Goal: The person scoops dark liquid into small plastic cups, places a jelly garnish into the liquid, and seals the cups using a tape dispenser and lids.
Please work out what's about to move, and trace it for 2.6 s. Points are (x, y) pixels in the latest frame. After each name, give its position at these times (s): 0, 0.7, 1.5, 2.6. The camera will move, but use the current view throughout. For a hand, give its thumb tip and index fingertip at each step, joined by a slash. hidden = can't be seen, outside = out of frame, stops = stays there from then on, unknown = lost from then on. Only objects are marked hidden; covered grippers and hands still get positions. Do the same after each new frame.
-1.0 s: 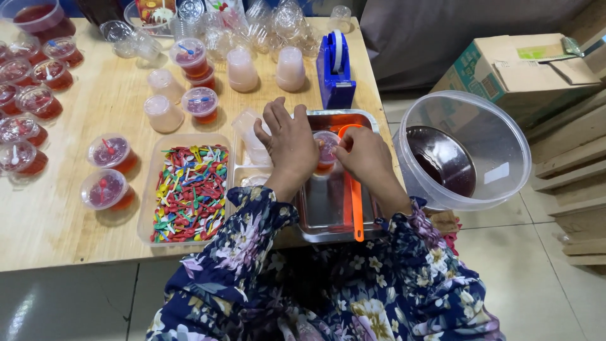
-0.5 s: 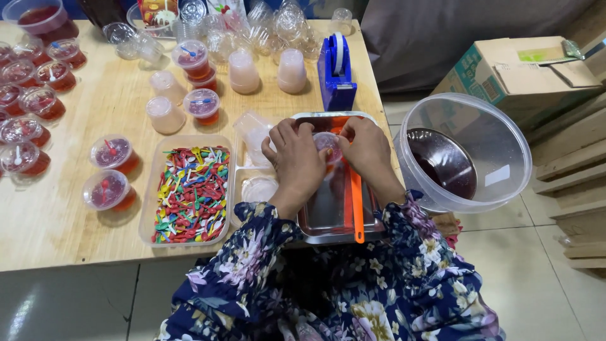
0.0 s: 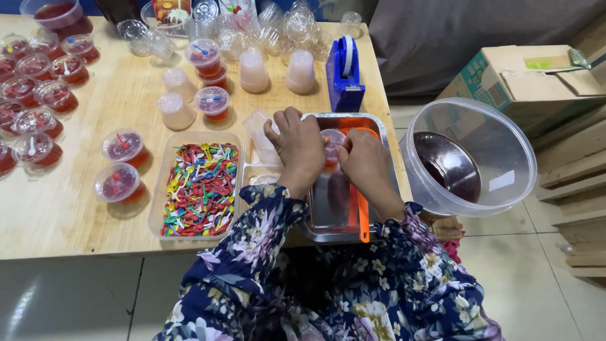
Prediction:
clear round plastic cup lid: (332, 144) (331, 144) (317, 150) (317, 150)
left hand: (322, 140)/(311, 131) (322, 146)/(316, 140) (202, 206)/(201, 195) (214, 202)/(216, 199)
right hand: (340, 151)/(347, 153) (343, 143)/(348, 145) (228, 193)/(229, 187) (224, 203)/(229, 199)

